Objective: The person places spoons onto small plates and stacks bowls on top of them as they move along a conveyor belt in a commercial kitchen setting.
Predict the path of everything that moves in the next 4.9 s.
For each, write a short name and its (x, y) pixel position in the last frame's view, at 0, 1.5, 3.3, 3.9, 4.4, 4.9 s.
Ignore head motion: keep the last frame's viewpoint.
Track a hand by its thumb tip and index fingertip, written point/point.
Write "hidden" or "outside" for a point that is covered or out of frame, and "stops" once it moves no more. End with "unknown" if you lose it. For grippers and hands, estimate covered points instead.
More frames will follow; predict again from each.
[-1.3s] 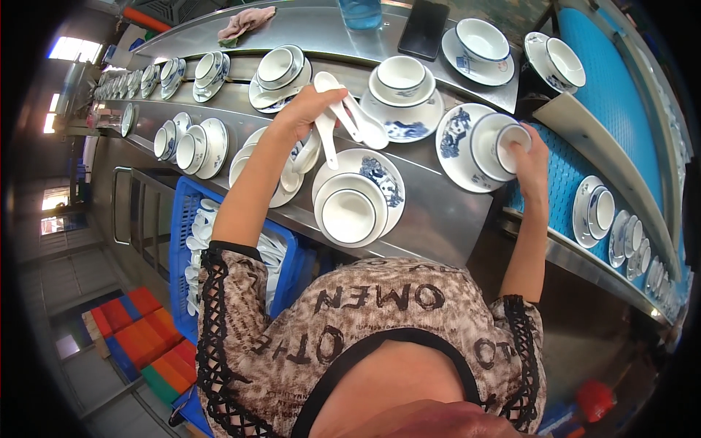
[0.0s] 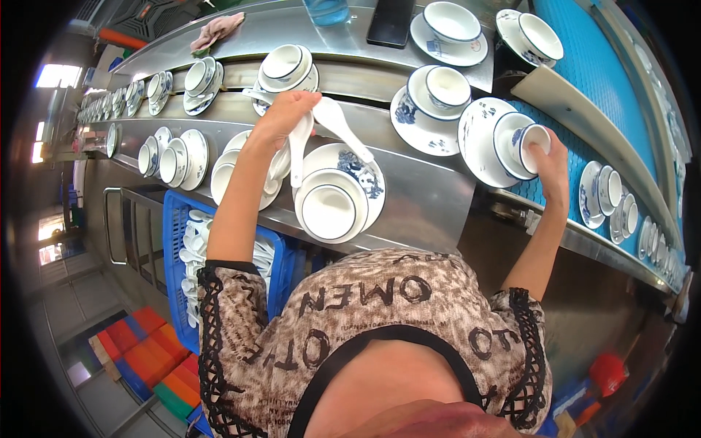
plate, bowl and cup set: (501, 142) (182, 86) stops
plate, bowl and cup set: (599, 194) (529, 155) (236, 79) stops
plate, bowl and cup set: hidden hidden (551, 164) (482, 132) (454, 117) (446, 113)
plate, bowl and cup set: hidden hidden hidden (614, 197) (614, 197) (593, 189)
bunch of white spoons: (323, 131) (309, 136) (287, 143) (332, 120) (344, 127) (305, 114)
left hand: (319, 95)/(323, 106) (313, 97)/(316, 103) (292, 100)/(294, 105) (313, 88)/(319, 96) (325, 102)/(308, 86) (283, 106)/(283, 96)
right hand: (535, 146)/(532, 130) (556, 164)/(557, 147) (570, 167)/(571, 152) (522, 130)/(520, 113) (493, 114)/(493, 105) (604, 183)/(612, 182)

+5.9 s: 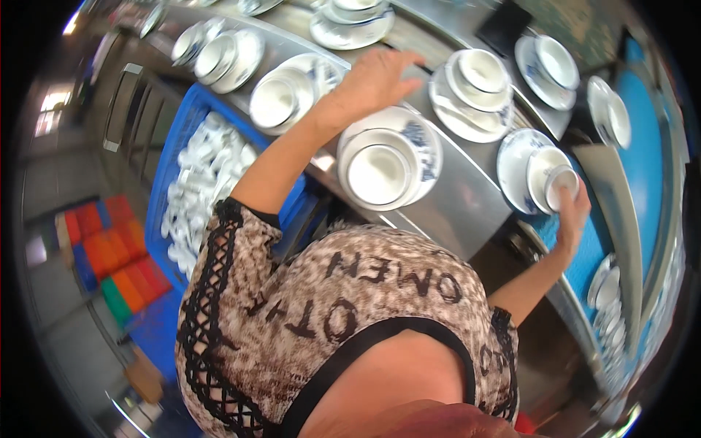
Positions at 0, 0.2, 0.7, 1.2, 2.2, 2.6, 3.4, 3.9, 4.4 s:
plate, bowl and cup set: (535, 172) (532, 169) (501, 132) (467, 106) (417, 55) stops
plate, bowl and cup set: hidden hidden hidden (600, 255) (591, 239) (556, 183) (454, 114) stops
plate, bowl and cup set: hidden hidden hidden hidden hidden (594, 265) (594, 265) (579, 234) (562, 209)
bunch of white spoons: hidden hidden hidden hidden hidden (213, 142) (306, 25) (380, 53) (239, 76)
left hand: (415, 82)/(417, 59) (234, 61)/(229, 53) (261, 160)/(240, 131) (236, 172)/(236, 142) (226, 148)/(216, 124) (225, 143)/(219, 141) (304, 19)/(304, 21) (369, 55)/(385, 42) (250, 63)/(251, 54)
right hand: (564, 188)/(570, 174) (560, 184)/(564, 172) (531, 134)/(534, 120) (515, 126)/(520, 109) (584, 234)/(596, 219) (570, 197)/(578, 180) (589, 178)/(595, 167) (597, 237)/(600, 223) (579, 227)/(588, 211)

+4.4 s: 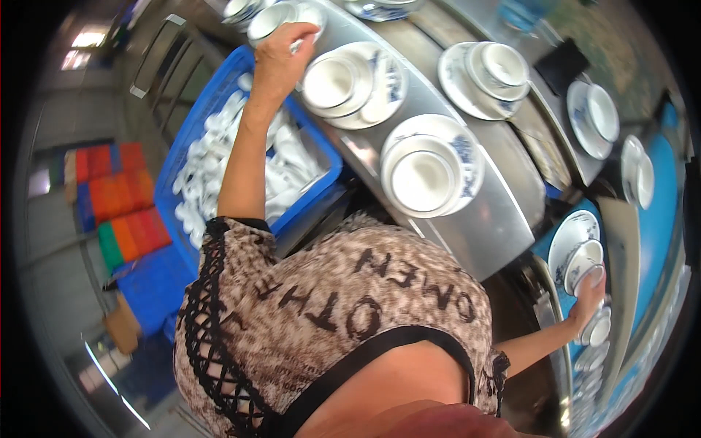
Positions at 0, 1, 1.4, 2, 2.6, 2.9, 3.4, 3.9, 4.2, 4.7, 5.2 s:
plate, bowl and cup set: (577, 254) (518, 115) stops
plate, bowl and cup set: (432, 166) (436, 180) (527, 202) (541, 172) stops
plate, bowl and cup set: hidden (612, 282) (612, 282) (612, 282) (584, 246) (569, 223) (554, 191) stops
plate, bowl and cup set: hidden hidden hidden hidden (623, 302) (623, 302) (623, 302) (623, 302) (595, 267) (587, 240) (570, 196)
bunch of white spoons: hidden (257, 120) (241, 110) (372, 27) (409, 34) (456, 101) (459, 66) (428, 53) (418, 26) (467, 97) (455, 87)
left hand: (311, 36)/(314, 27) (265, 127)/(259, 106) (243, 106)/(236, 100) (390, 15)/(387, 10) (428, 17)/(426, 34) (471, 98)/(470, 89) (465, 69)/(467, 63) (437, 48)/(433, 41) (427, 31)/(408, 24) (479, 81)/(475, 83) (464, 92)/(459, 88)
right hand: (589, 275)/(598, 261) (468, 174)/(461, 140) (561, 215)/(568, 197) (593, 213)/(605, 202) (589, 261)/(597, 248) (586, 238)/(594, 224) (567, 180)/(566, 170) (520, 152)/(513, 131) (609, 267)/(620, 251) (587, 255)/(597, 242) (577, 196)/(579, 188)

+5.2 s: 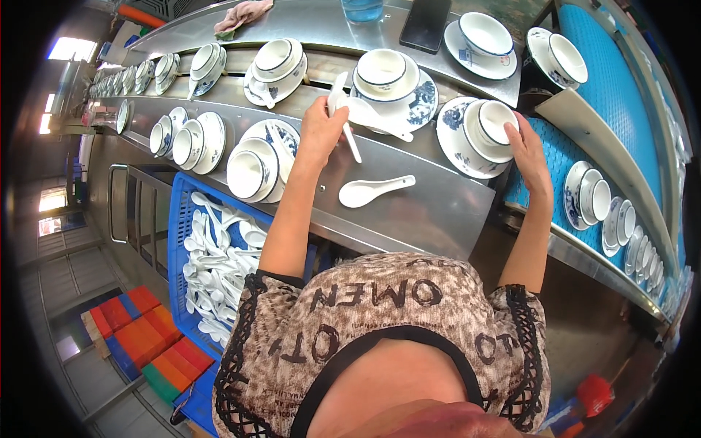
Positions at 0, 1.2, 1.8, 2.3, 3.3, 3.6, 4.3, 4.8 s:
plate, bowl and cup set: (476, 137) (281, 76) stops
plate, bowl and cup set: (586, 195) (526, 161) (477, 135) (415, 99) stops
plate, bowl and cup set: hidden (596, 204) (596, 204) (570, 184) (484, 138) (499, 146) (462, 130) (462, 130)
plate, bowl and cup set: hidden hidden hidden hidden (590, 206) (590, 206) (573, 193) (545, 175)
plate, bowl and cup set with spoon: (263, 161) (263, 161) (263, 161) (263, 161) (263, 161) (263, 161) (365, 204) (402, 207)
bunch of white spoons: (342, 112) (348, 176) (363, 107) (352, 139) (374, 108) (227, 138) (323, 169) (324, 159)
white ceramic spoon: (372, 191) (376, 188) (369, 182) (363, 177) (410, 127) (312, 106) stops
left hand: (350, 112)/(348, 109) (354, 195)/(348, 172) (371, 115)/(363, 104) (356, 144)/(355, 137) (384, 123)/(382, 119) (225, 144)/(222, 141) (326, 173)/(331, 170) (330, 134)/(334, 144)
right hand: (507, 124)/(508, 114) (553, 164)/(553, 148) (514, 125)/(513, 111) (587, 169)/(593, 155) (518, 139)/(519, 122) (532, 144)/(534, 129) (593, 182)/(593, 158) (571, 187)/(572, 167)

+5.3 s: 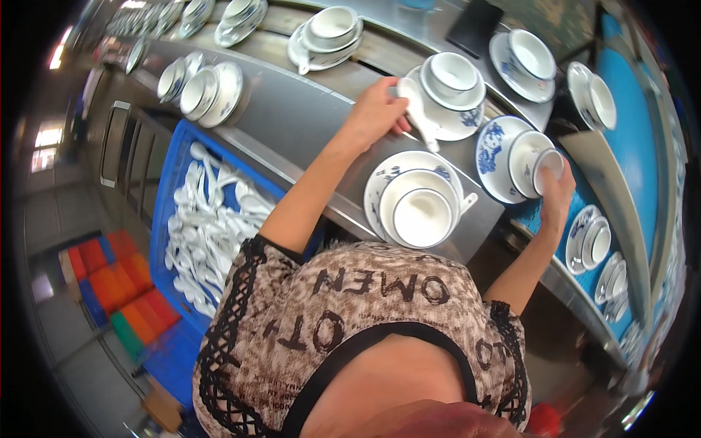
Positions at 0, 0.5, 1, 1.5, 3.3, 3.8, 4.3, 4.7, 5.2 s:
plate, bowl and cup set: (515, 159) (493, 144) (480, 128) (480, 128) (480, 128) (480, 128) hidden hidden hidden
plate, bowl and cup set: (588, 239) (588, 239) (572, 217) (540, 185) (316, 33) stops
plate, bowl and cup set: hidden hidden hidden hidden (550, 192) (510, 156) (493, 142) stops
plate, bowl and cup set: hidden hidden hidden hidden (586, 246) (586, 246) (586, 246) (574, 221) (548, 195)
bunch of white spoons: (417, 112) (415, 96) (415, 96) hidden hidden hidden hidden hidden hidden
white ceramic spoon: hidden hidden hidden hidden (360, 99) (427, 123) (345, 82) stops
left hand: (409, 101)/(403, 87) (201, 169)/(190, 171) (208, 216)/(201, 205) (219, 232)/(206, 223) (340, 68)/(342, 70) (402, 107)/(399, 92) (263, 218)/(250, 184) (275, 188)/(239, 177) (259, 192)/(226, 193)
right hand: (546, 169)/(551, 154) (533, 146)/(533, 134) (600, 189)/(603, 185) (572, 200)/(576, 186) (573, 203)/(579, 187) (538, 164)/(543, 149) (539, 161)/(540, 148) (598, 196)/(603, 196) (571, 205)/(576, 191)

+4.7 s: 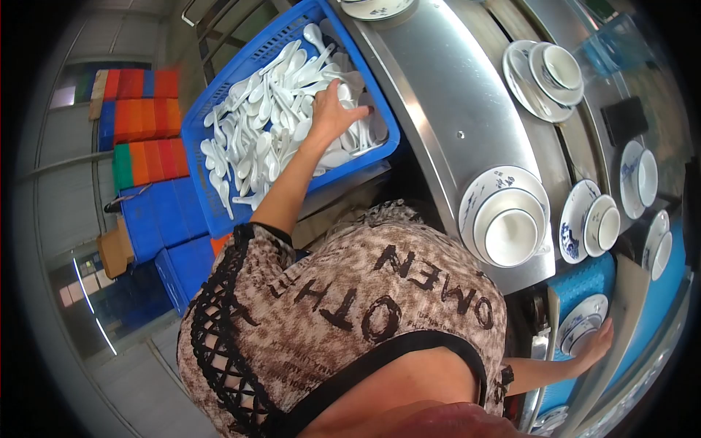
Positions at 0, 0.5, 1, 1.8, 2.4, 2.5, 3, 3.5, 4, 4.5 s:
plate, bowl and cup set: (584, 325) (586, 290) (591, 242) (596, 196) stops
plate, bowl and cup set with spoon: (505, 217) (505, 217) (505, 217) (505, 217) (511, 227) (518, 232) (575, 237) (591, 208) (599, 207) (599, 207)
plate, bowl and cup set: hidden hidden hidden hidden hidden hidden (583, 380) (583, 380) (571, 366) (574, 348)
bunch of white spoons: hidden (326, 97) (335, 103) (317, 47) (470, 103) (462, 107) (448, 114) (448, 114) (448, 114) (458, 133)
left hand: (366, 112)/(334, 80) (346, 106)/(310, 87) (354, 116)/(340, 94) (308, 35)/(314, 26) (460, 112)/(488, 78) (462, 105)/(479, 74) (464, 18)/(454, 4) (468, 86)/(470, 79) (432, 95)/(462, 70) (436, 135)/(459, 102)
right hand: (611, 321)/(612, 323) (591, 311)/(600, 303) (599, 257)/(608, 248) (595, 232)/(601, 227) (536, 235)/(543, 209) (551, 240)/(561, 219) (590, 260)/(601, 251) (602, 234)/(603, 229) (593, 360)/(604, 354) (594, 354)/(594, 351)

